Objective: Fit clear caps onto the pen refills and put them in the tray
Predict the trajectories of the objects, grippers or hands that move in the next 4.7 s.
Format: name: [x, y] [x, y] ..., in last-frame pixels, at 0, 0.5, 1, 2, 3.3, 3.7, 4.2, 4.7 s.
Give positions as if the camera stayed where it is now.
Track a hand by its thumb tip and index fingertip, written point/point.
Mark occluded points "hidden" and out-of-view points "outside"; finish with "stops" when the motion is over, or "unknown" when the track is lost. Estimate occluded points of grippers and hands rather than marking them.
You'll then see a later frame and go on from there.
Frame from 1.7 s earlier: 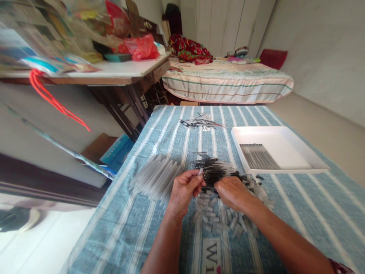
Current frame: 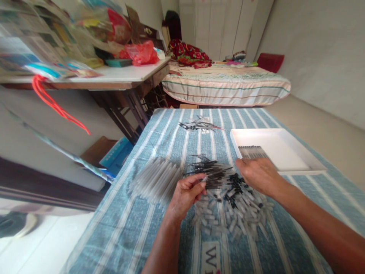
translucent grey pen barrel: [204, 180] [206, 185] [208, 189] [207, 187] [210, 190] [211, 190] [214, 193] [216, 194]
thin black pen refill: [222, 171] [222, 174] [223, 177] [216, 184] hidden hidden hidden hidden
left hand: [207, 184]/[208, 177] [211, 189]/[214, 185] [213, 192]/[216, 189] [213, 189]/[216, 184] [219, 192]/[221, 188] [219, 194]/[222, 190] [218, 197]/[223, 196] [219, 199]/[222, 198]
right hand: [245, 168]/[242, 169] [243, 167]/[240, 168] [240, 167]/[239, 170] [224, 186]/[221, 181] [222, 185]/[220, 182] [221, 186]/[219, 185] [222, 190]/[221, 195] [223, 189]/[222, 191]

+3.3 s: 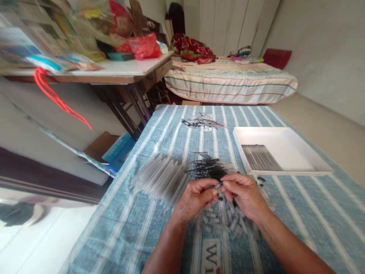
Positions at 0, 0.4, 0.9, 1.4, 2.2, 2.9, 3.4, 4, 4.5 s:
translucent grey pen barrel: [212, 188] [213, 188] [215, 191] [217, 192] [218, 194] [219, 194] [219, 191] [212, 181] [199, 183]
left hand: [221, 191]/[223, 186] [221, 192]/[224, 188] [220, 195]/[225, 194] [220, 197]/[224, 197] [222, 198]/[226, 198] [224, 198]/[227, 198] [221, 194]/[224, 196] [216, 186]/[213, 188] [201, 173]/[197, 176]
right hand: [224, 184]/[222, 180] [223, 184]/[220, 183] [224, 189]/[223, 193] [225, 188]/[224, 189] [224, 186]/[231, 200] [224, 188]/[231, 198] [223, 181]/[232, 195] [227, 197]/[227, 201] [221, 202]/[220, 203]

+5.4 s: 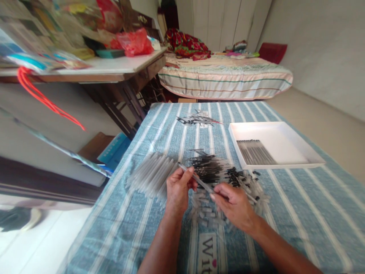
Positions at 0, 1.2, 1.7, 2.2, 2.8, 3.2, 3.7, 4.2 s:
translucent grey pen barrel: [197, 179] [260, 137] [265, 150] [266, 151] [269, 151] stops
small clear pen cap: [214, 196] [267, 148] hidden hidden hidden hidden hidden hidden
left hand: [194, 169]/[194, 174] [201, 171]/[203, 176] [207, 172]/[207, 179] [197, 169]/[197, 173] [183, 174]/[184, 175] [182, 181]/[182, 184] [182, 181]/[182, 185] [185, 175]/[187, 179]
right hand: [214, 196]/[217, 200] [265, 147]/[265, 151] [269, 153]/[270, 151] [272, 154]/[276, 160] [269, 153]/[270, 159] [233, 182]/[236, 190] [210, 188]/[211, 191] [209, 177]/[211, 181]

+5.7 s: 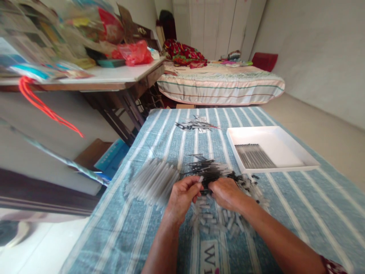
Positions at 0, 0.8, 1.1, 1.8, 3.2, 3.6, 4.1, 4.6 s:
translucent grey pen barrel: [200, 180] [198, 179] [194, 177] [199, 182] [201, 181] [206, 186] stops
left hand: [202, 185]/[203, 181] [202, 184]/[202, 181] [198, 180]/[198, 178] [203, 185]/[204, 185] [205, 185]/[206, 182] [210, 190]/[211, 188] stops
right hand: [214, 193]/[213, 193] [213, 194]/[212, 193] [217, 186]/[217, 185] [232, 176]/[228, 176] [222, 178]/[220, 177] [218, 178]/[216, 178] [214, 177]/[211, 178] [212, 180]/[209, 181]

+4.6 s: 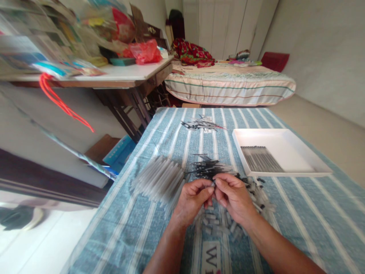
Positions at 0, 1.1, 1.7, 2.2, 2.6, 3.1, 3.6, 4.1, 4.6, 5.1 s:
translucent grey pen barrel: [210, 186] [213, 192] [215, 194] [215, 195] [216, 196] [216, 194] [217, 193] [214, 191] [199, 186] [194, 184]
small clear pen cap: hidden hidden hidden hidden hidden hidden hidden hidden [213, 197] [222, 194]
left hand: [215, 189]/[216, 190] [219, 195]/[219, 202] [220, 198]/[219, 201] [219, 199]/[220, 201] [220, 200]/[220, 202] [221, 200]/[219, 202] [218, 195]/[221, 199] [216, 195]/[214, 199] [204, 179]/[199, 183] [191, 172]/[186, 177]
right hand: [217, 180]/[214, 180] [219, 189]/[218, 192] [219, 188]/[223, 197] [218, 190]/[221, 197] [219, 187]/[230, 201] [219, 191]/[226, 201] [217, 186]/[225, 197] [213, 181]/[221, 193] [214, 201]/[215, 199] [222, 195]/[224, 193]

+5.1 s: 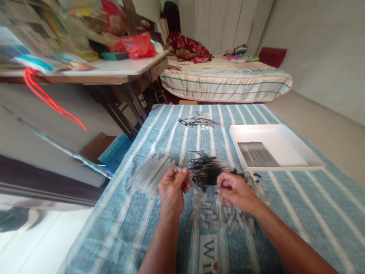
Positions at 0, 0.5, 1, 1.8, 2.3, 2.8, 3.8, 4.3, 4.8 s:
translucent grey pen barrel: [190, 181] [196, 181] [199, 180] [202, 180] [221, 158] [275, 146] [275, 152] stops
small clear pen cap: [218, 190] [227, 191] [219, 194] [216, 193] [224, 171] hidden hidden hidden hidden
left hand: [187, 169]/[183, 174] [189, 170]/[184, 172] [190, 170]/[186, 173] [196, 172]/[192, 174] [197, 169]/[196, 167] [205, 172]/[202, 172] [183, 169]/[181, 167] [184, 178]/[186, 178] [185, 179]/[185, 181]
right hand: [219, 191]/[221, 189] [226, 189]/[228, 187] [216, 191]/[220, 190] [216, 194]/[218, 197] [225, 171]/[225, 175] [273, 154]/[275, 154] [280, 153]/[281, 156] [249, 176]/[248, 181] [230, 192]/[230, 197]

